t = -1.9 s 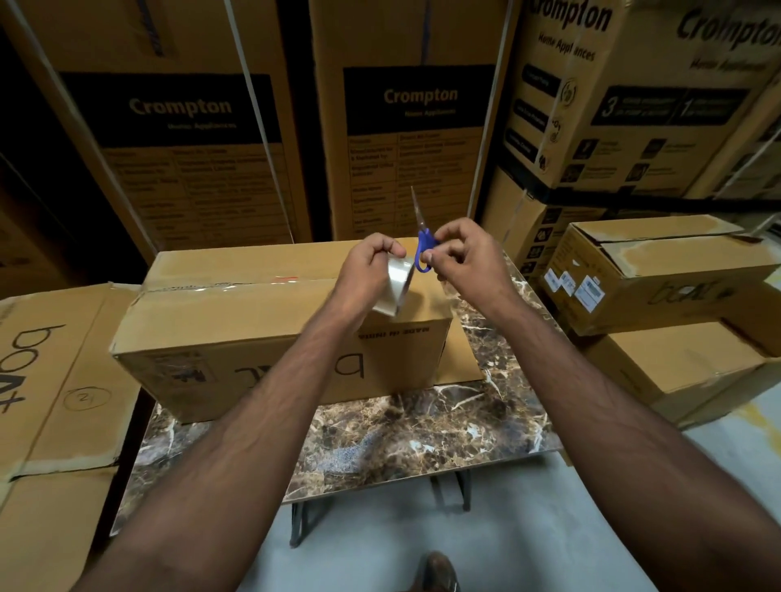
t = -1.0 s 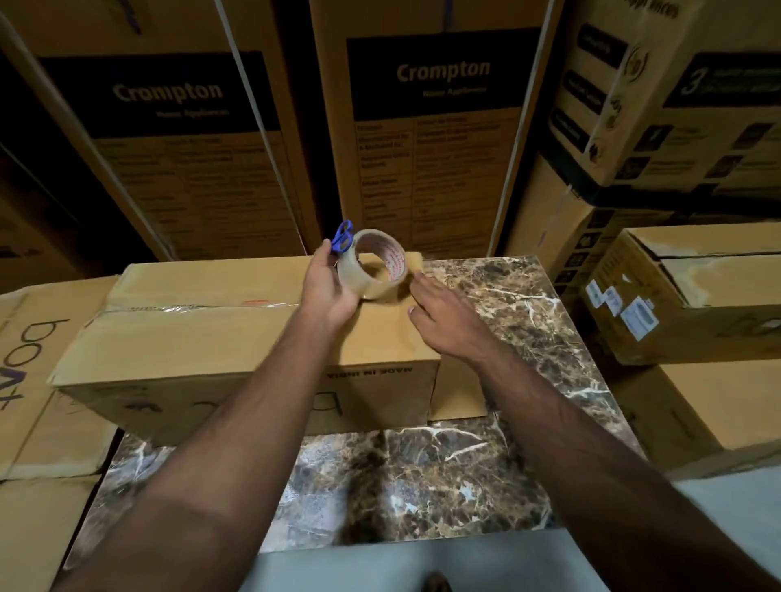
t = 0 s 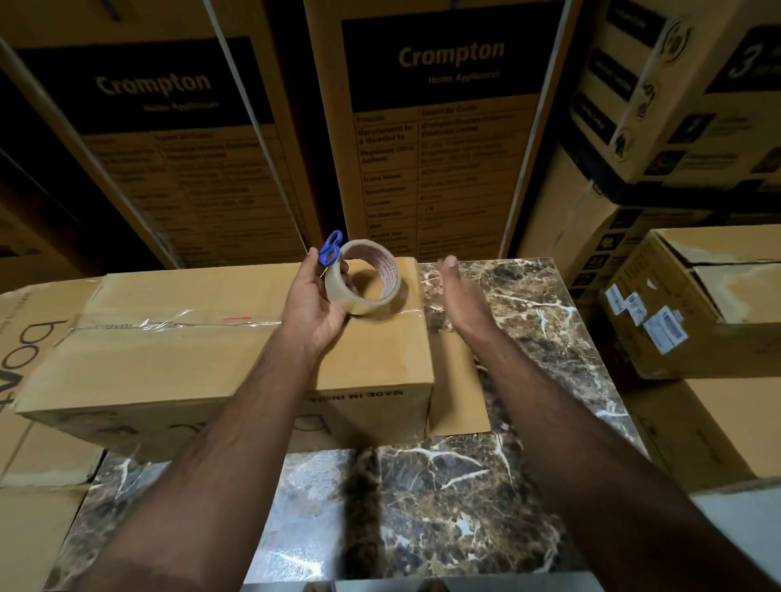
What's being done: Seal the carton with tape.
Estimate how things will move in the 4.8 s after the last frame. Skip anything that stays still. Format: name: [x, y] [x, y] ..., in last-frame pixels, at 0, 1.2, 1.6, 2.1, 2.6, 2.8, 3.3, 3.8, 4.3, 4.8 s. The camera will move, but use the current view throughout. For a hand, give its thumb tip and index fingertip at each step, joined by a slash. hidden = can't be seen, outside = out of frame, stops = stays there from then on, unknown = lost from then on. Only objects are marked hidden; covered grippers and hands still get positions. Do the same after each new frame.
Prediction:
long brown boAt carton: [238, 354] [238, 354] [238, 354] [238, 354] [238, 354] [250, 352] [355, 328] [343, 417] [328, 390] [325, 372]
roll of clear packing tape: [362, 277] [369, 281] [359, 298] [369, 300] [373, 307] [377, 311] [381, 319] [286, 436] [188, 426] [202, 414]
blue-handled scissors: [331, 251] [331, 264] [319, 279] [327, 282] [331, 286] [336, 288] [343, 293] [240, 401] [132, 395] [146, 392]
left hand: [321, 250]/[341, 254] [319, 269]/[345, 265] [311, 280]/[334, 277] [320, 286]/[343, 279] [327, 286]/[350, 282] [330, 287]/[353, 288] [330, 295]/[356, 293] [214, 408]/[268, 390] [103, 413]/[175, 390] [128, 391]/[158, 390]
right hand: [446, 254]/[436, 266] [422, 342]/[414, 316] [403, 377]/[410, 324] [413, 381]/[425, 327] [387, 274]/[386, 257] [384, 282]/[380, 264] [458, 336]/[470, 307] [341, 465]/[356, 450] [234, 462]/[300, 414] [302, 410]/[329, 362]

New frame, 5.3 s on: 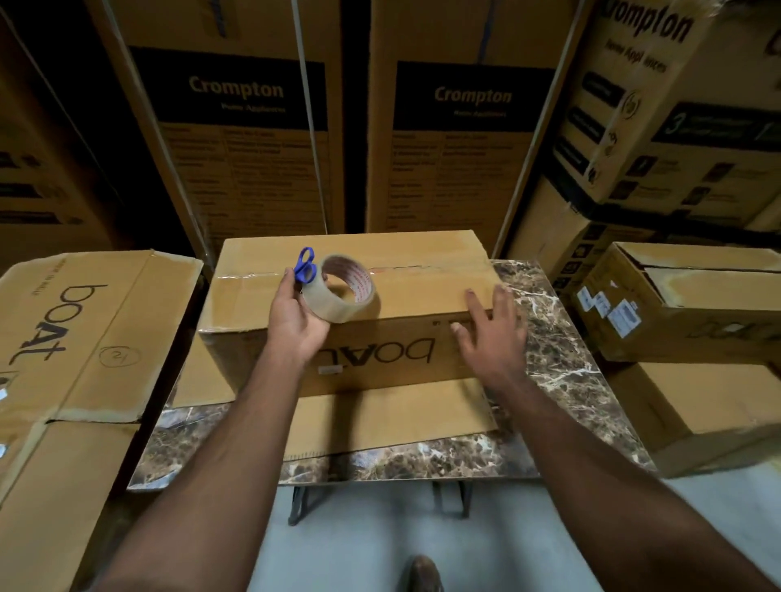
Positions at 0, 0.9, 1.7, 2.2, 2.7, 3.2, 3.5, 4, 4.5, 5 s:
long brown boAt carton: [356, 308] [329, 301] stops
roll of clear packing tape: [338, 288] [425, 338] [503, 266] [500, 258] [495, 252] [499, 252] [503, 253] [508, 248] [505, 251] [505, 243]
blue-handled scissors: [304, 269] [426, 294] [521, 280] [523, 270] [517, 279] [516, 278] [525, 268] [532, 254] [531, 254] [532, 245]
left hand: [298, 271]/[318, 270] [423, 284]/[438, 301] [497, 238]/[506, 236] [493, 231]/[497, 231] [483, 222]/[486, 228] [492, 219]/[496, 225] [493, 214]/[493, 220] [485, 222]/[484, 228] [477, 232]/[476, 237] [479, 228]/[481, 231]
right hand: [456, 320]/[471, 287] [459, 291]/[459, 258] [502, 271]/[510, 273] [504, 262]/[502, 273] [490, 276]/[493, 264] [490, 270]/[497, 256] [504, 257]/[506, 247] [508, 249]/[507, 240] [508, 245]/[504, 243] [507, 234]/[500, 235]

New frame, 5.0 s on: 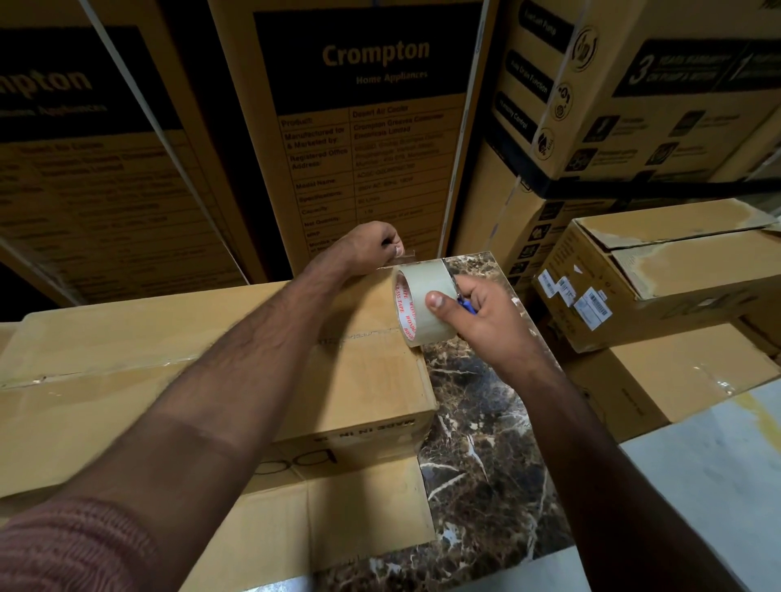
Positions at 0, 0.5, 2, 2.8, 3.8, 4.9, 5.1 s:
roll of clear packing tape: [426, 302] [422, 304] [437, 369] [456, 412] [450, 508] [440, 540] [440, 533]
blue-handled scissors: [464, 300] [461, 302] [474, 392] [488, 446] [484, 523] [470, 567] [466, 554]
left hand: [396, 248]/[400, 253] [398, 259]/[400, 264] [404, 292]/[392, 276] [398, 330]/[394, 295] [428, 365]/[399, 311] [439, 429]/[413, 353] [447, 434]/[416, 355]
right hand: [425, 293]/[417, 286] [424, 293]/[417, 289] [442, 405]/[431, 387] [459, 452]/[448, 412] [454, 515]/[444, 499] [439, 566]/[441, 542] [437, 548]/[442, 553]

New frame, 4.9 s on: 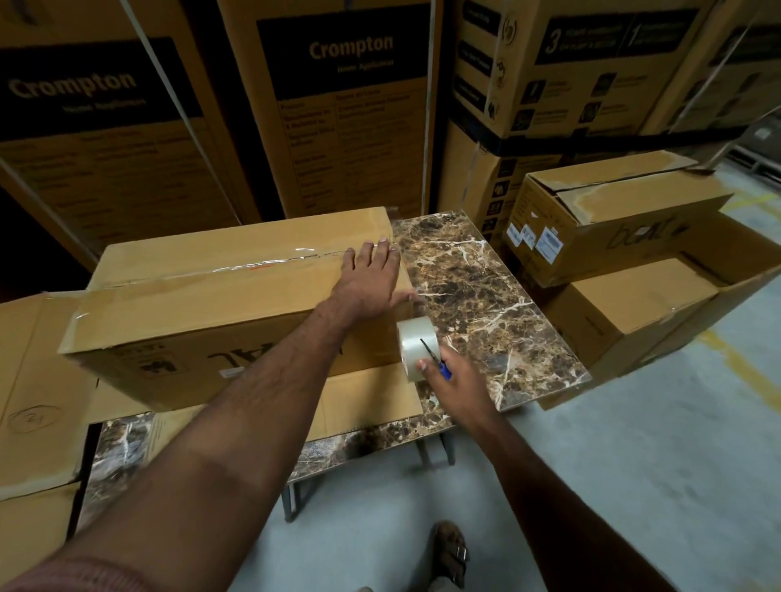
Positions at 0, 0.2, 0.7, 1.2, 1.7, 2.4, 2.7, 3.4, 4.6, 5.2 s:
roll of clear packing tape: [419, 348] [420, 352] [420, 368] [420, 358] [415, 360] [420, 373] [410, 379] [423, 368] [428, 365] [421, 382]
blue-handled scissors: [439, 363] [438, 363] [435, 366] [433, 355] [435, 359] [439, 352] [431, 365] [469, 340] [437, 326] [462, 332]
left hand: [416, 289]/[394, 245] [421, 289]/[397, 246] [412, 302]/[395, 246] [414, 307]/[404, 252] [411, 293]/[401, 253] [426, 332]/[431, 347] [411, 346]/[429, 351] [416, 350]/[395, 342] [404, 340]/[413, 340] [406, 351]/[412, 358]
right hand: [416, 354]/[421, 358] [417, 356]/[423, 370] [419, 357]/[427, 369] [417, 347]/[433, 367] [418, 349]/[428, 357] [433, 360]/[425, 352] [444, 370]/[423, 364] [476, 343]/[457, 335] [453, 325]/[430, 327] [469, 342]/[458, 333]

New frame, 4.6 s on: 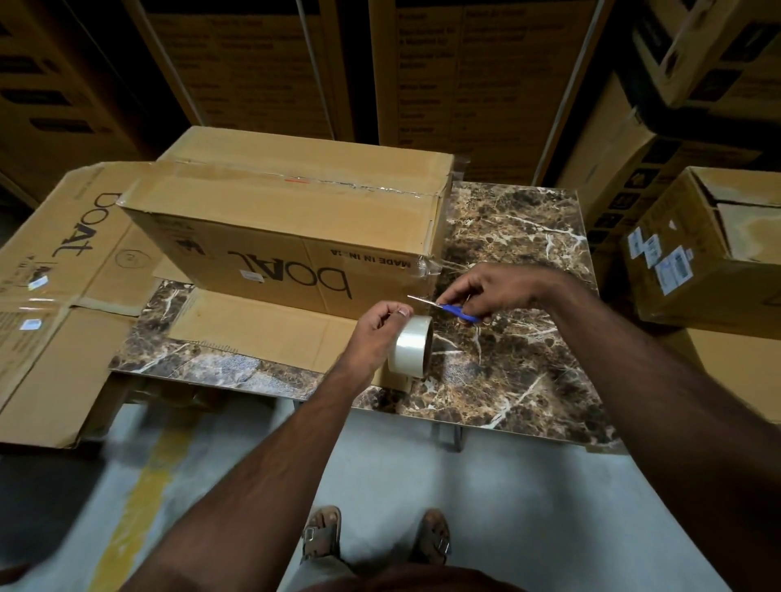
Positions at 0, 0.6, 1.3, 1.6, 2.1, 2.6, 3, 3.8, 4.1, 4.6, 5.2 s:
roll of clear packing tape: [411, 345] [401, 359] [456, 368] [467, 360] [468, 357] [474, 335] [496, 342] [504, 339] stops
blue-handled scissors: [449, 309] [474, 326] [485, 321] [497, 333] [490, 330] [532, 295] [522, 322] [495, 267] [411, 147] [381, 191] [385, 204]
left hand: [404, 309]/[413, 314] [405, 322]/[409, 331] [473, 340]/[470, 342] [475, 329]/[482, 330] [473, 326]/[480, 317] [465, 309]/[471, 296] [476, 328]/[479, 314] [500, 255]/[512, 261] [405, 163]/[408, 153] [374, 217]/[375, 188] [383, 198]/[379, 193]
right hand: [466, 315]/[441, 307] [477, 341]/[469, 326] [481, 342]/[487, 325] [486, 335]/[489, 335] [482, 339]/[496, 327] [513, 307]/[527, 290] [513, 339]/[516, 313] [503, 304]/[497, 275] [491, 256]/[481, 239] [406, 281]/[411, 225] [414, 161]/[437, 153]

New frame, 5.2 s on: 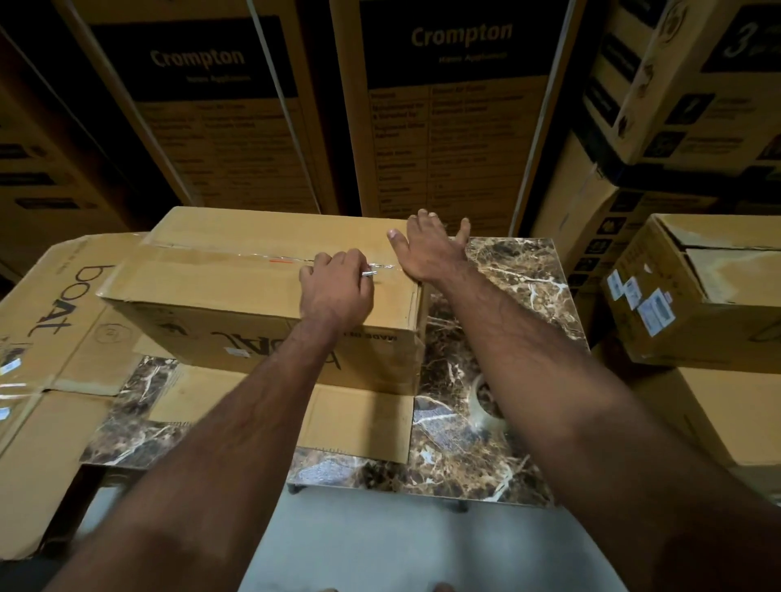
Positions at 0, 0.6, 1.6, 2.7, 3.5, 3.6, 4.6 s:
long brown boAt carton: [271, 295] [271, 295] [271, 295] [271, 295] [271, 295] [271, 295] [278, 313]
blue-handled scissors: [367, 272] [370, 262] [363, 265] [369, 270] [361, 263] [362, 270] [325, 323]
left hand: [365, 268]/[360, 262] [367, 262]/[364, 258] [363, 261]/[360, 257] [367, 269]/[364, 261] [360, 262]/[359, 258] [360, 269]/[358, 261] [325, 324]/[326, 318]
right hand: [393, 230]/[415, 218] [443, 197]/[434, 215] [398, 295]/[403, 253] [433, 263]/[426, 248] [414, 267]/[412, 259] [417, 292]/[421, 274] [386, 297]/[428, 290]

